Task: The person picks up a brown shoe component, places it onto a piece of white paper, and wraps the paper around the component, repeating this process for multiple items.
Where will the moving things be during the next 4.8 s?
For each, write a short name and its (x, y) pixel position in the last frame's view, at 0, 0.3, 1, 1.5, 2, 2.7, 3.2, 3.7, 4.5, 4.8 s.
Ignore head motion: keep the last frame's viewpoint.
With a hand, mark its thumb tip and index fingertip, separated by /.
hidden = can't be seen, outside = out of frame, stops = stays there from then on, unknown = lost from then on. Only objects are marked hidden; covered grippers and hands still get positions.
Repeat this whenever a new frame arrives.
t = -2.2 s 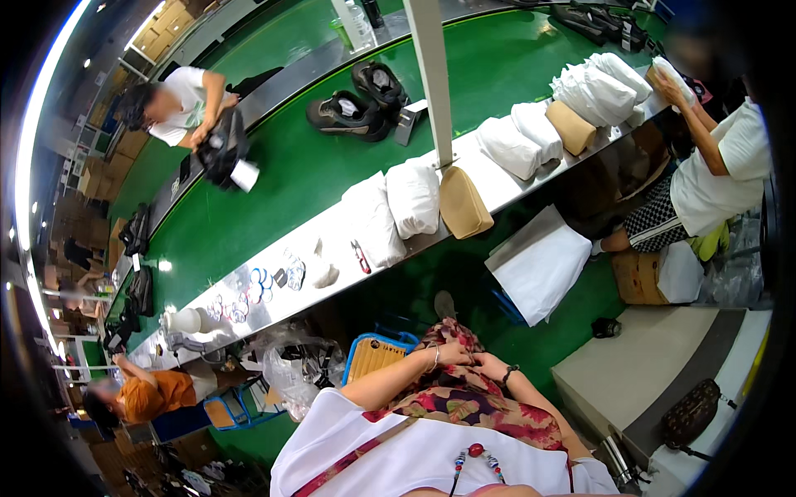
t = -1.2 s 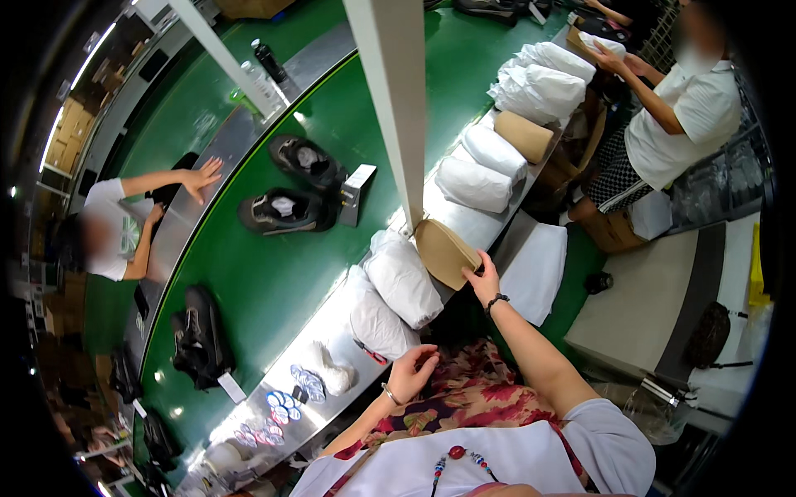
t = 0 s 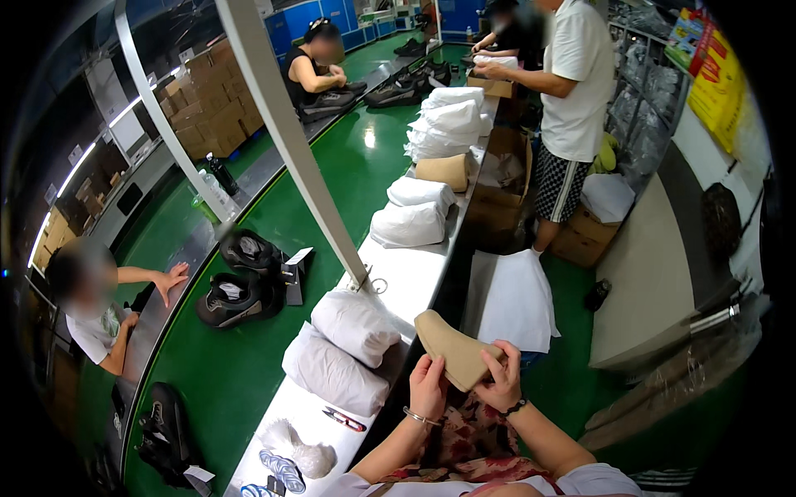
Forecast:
brown cardboard shoe insert: (456, 352) (465, 396) (442, 353) (452, 382) (451, 373) (453, 374) (456, 375) (463, 384) (437, 378) (435, 380)
brown cardboard shoe insert: (458, 348) (466, 396) (443, 353) (453, 381) (453, 370) (455, 371) (461, 370) (468, 379) (422, 272) (408, 276)
left hand: (439, 357)/(447, 354) (451, 409)/(458, 402) (448, 383)/(453, 378) (444, 390)/(439, 398) (445, 384)/(446, 386) (445, 381)/(445, 386) (449, 379)/(457, 380) (444, 375)/(455, 381) (412, 386)/(422, 388) (415, 386)/(423, 392)
right hand: (475, 378)/(486, 350) (506, 370)/(507, 341) (462, 328)/(420, 287) (436, 234)/(429, 216) (432, 212)/(438, 203) (428, 130)/(426, 118) (444, 345)/(443, 324) (454, 354)/(458, 330) (393, 255)/(415, 224) (391, 262)/(402, 229)

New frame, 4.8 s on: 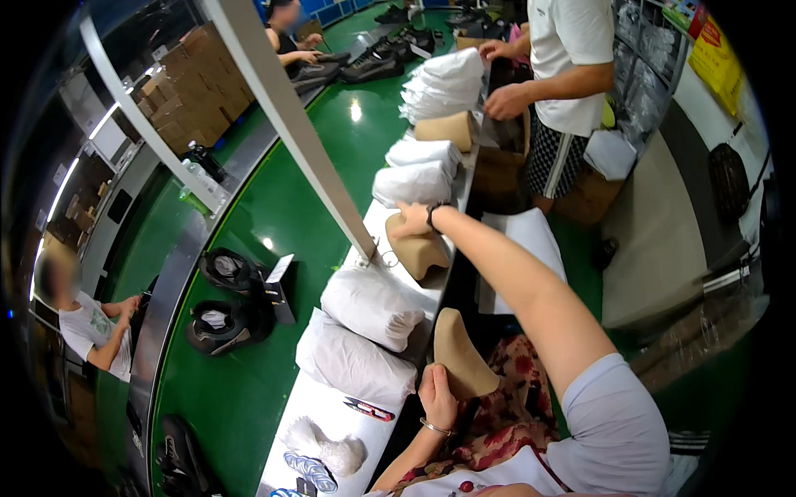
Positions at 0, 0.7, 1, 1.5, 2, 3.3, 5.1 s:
brown cardboard shoe insert: (460, 358) (479, 351) (482, 349) (481, 339) (494, 308) (491, 303) hidden
white wrapping paper sheet: (532, 239) (532, 239) (524, 236) (537, 235) (592, 368) outside outside
left hand: (440, 367)/(449, 373) (462, 353)/(470, 361) (465, 351)/(472, 359) (469, 337)/(473, 341) (490, 323)/(496, 320) (491, 354)/(495, 341) (505, 352)/(495, 326)
right hand: (395, 234)/(402, 197) (492, 283)/(495, 266) (498, 284)/(496, 271) (545, 252)/(535, 253) (519, 338)/(516, 327) (485, 357)/(497, 280) (486, 336)/(526, 274)

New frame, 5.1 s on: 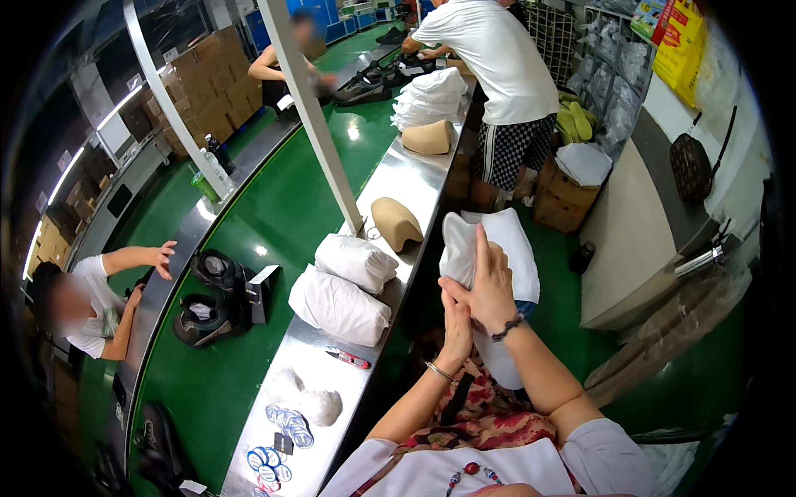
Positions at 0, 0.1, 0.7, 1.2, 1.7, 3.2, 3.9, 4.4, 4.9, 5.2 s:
white wrapping paper sheet: (470, 276) (467, 286) (462, 286) (459, 277) (447, 270) (472, 258) (478, 268) (350, 233) (357, 257) (363, 251)
left hand: (469, 298)/(462, 280) (459, 294)/(456, 286) (436, 292)/(470, 278) (451, 276)/(460, 265) (434, 274)/(461, 262) (476, 264)/(480, 258) (425, 243)/(428, 239) (325, 302)/(292, 309) (336, 301)/(310, 310) (350, 293)/(319, 301)
right hand: (452, 281)/(481, 227) (483, 263)/(477, 246) (494, 264)/(481, 268) (493, 336)/(498, 268) (498, 307)/(513, 291) (484, 311)/(503, 271) (504, 298)/(516, 255) (372, 266)/(390, 227) (395, 226)/(411, 193) (401, 235)/(409, 211)

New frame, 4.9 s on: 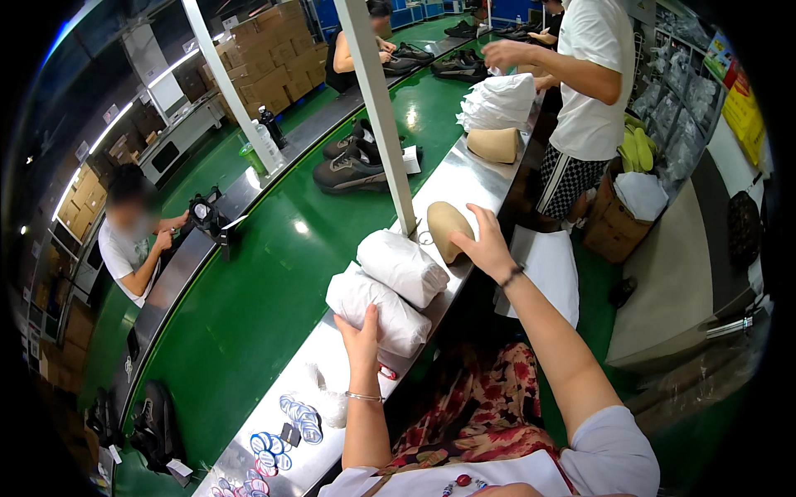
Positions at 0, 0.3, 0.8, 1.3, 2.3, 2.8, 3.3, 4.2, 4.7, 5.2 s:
brown cardboard shoe insert: (449, 231) (453, 221) (494, 201) (513, 191) (534, 129) (506, 289) (501, 317) (498, 321) (507, 308) (504, 268)
white wrapping paper sheet: (403, 265) (410, 258) (443, 227) (465, 223) (468, 156) (474, 152) stops
white wrapping paper sheet: (547, 271) (547, 271) (547, 271) (547, 271) (547, 271) (547, 271) (547, 271) (562, 260) (557, 252) (576, 216)
stack of white paper-wrapped inserts: (384, 297) (395, 290) (432, 264) (461, 256) (459, 182) stops
left hand: (373, 307)/(343, 308) (389, 301)/(355, 301) (445, 288)/(393, 297) (469, 285)/(421, 286) (448, 200)/(434, 207) (480, 297)/(487, 296) (473, 319)/(483, 323) (475, 324)/(482, 328) (483, 312)/(490, 318) (485, 279)/(488, 284)
right hand: (449, 238)/(470, 205) (451, 244)/(463, 220) (511, 234)/(511, 205) (539, 218)/(534, 193) (553, 172)/(557, 140) (531, 322)/(527, 301) (522, 295)/(532, 280) (524, 279)/(529, 278) (544, 272)/(545, 274) (576, 258)/(579, 264)

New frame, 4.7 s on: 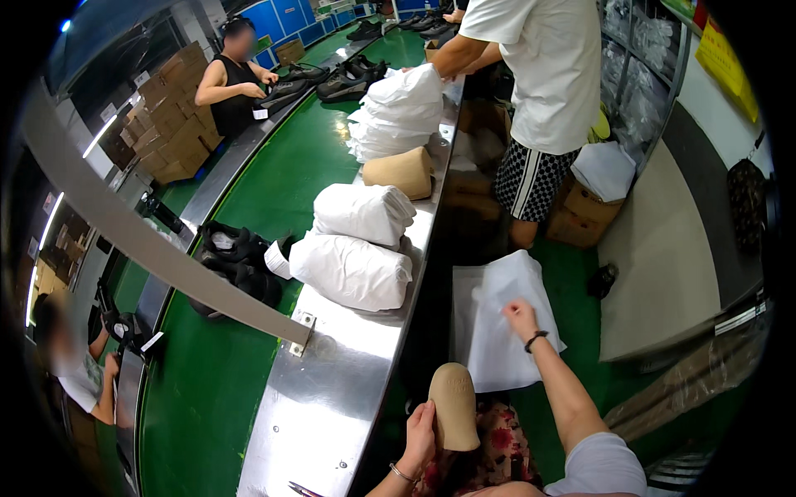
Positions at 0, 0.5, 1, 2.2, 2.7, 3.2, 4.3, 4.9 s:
brown cardboard shoe insert: (454, 406) (429, 384) (403, 365) (377, 407) (398, 437) (391, 413) hidden hidden
white wrapping paper sheet: (512, 317) (520, 361) (464, 467) outside outside (470, 494) (454, 496) (389, 460)
left hand: (429, 402)/(440, 404) (412, 387)/(421, 386) (393, 414)/(416, 392) (403, 463)/(411, 449) (429, 480)/(435, 463) (377, 462)/(345, 432) (345, 422)/(362, 420) (421, 449)/(397, 416)
right hand: (505, 310)/(507, 312) (540, 342)/(545, 347) (440, 447)/(437, 437) (383, 453)/(393, 423) outside/(392, 427) (416, 438)/(431, 387) (407, 451)/(413, 410) (371, 450)/(415, 390)

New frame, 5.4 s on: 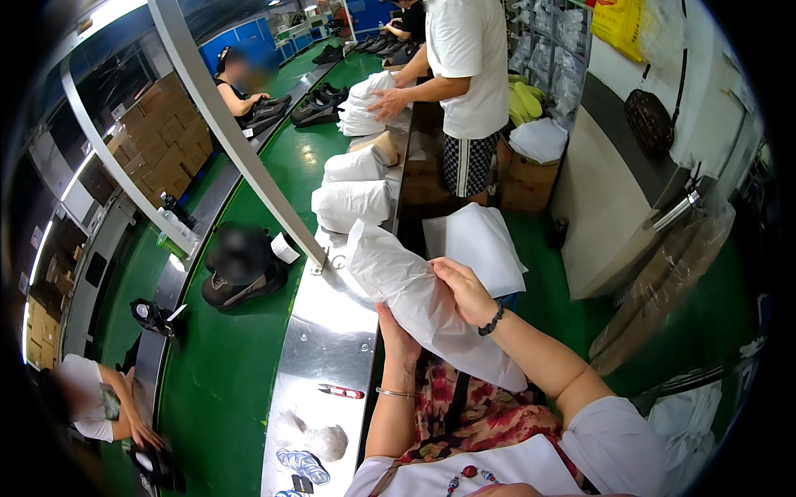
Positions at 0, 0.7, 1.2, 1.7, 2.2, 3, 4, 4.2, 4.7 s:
white wrapping paper sheet: (417, 298) (396, 296) (387, 281) (374, 282) (380, 292) (407, 264) (408, 281) (421, 272) (414, 271)
left hand: (373, 301)/(402, 279) (373, 307)/(401, 283) (370, 296)/(397, 274) (388, 303)/(396, 280) (393, 312)/(402, 273) (392, 296)/(372, 287) (348, 286)/(360, 286) (341, 292)/(343, 287) (354, 256)/(375, 257)
right hand: (440, 264)/(426, 268) (449, 298)/(431, 269) (432, 320)/(431, 280) (432, 301)/(443, 284) (448, 272)/(425, 267) (432, 300)/(454, 257) (448, 309)/(452, 261) (453, 305)/(464, 254) (442, 297)/(447, 248)

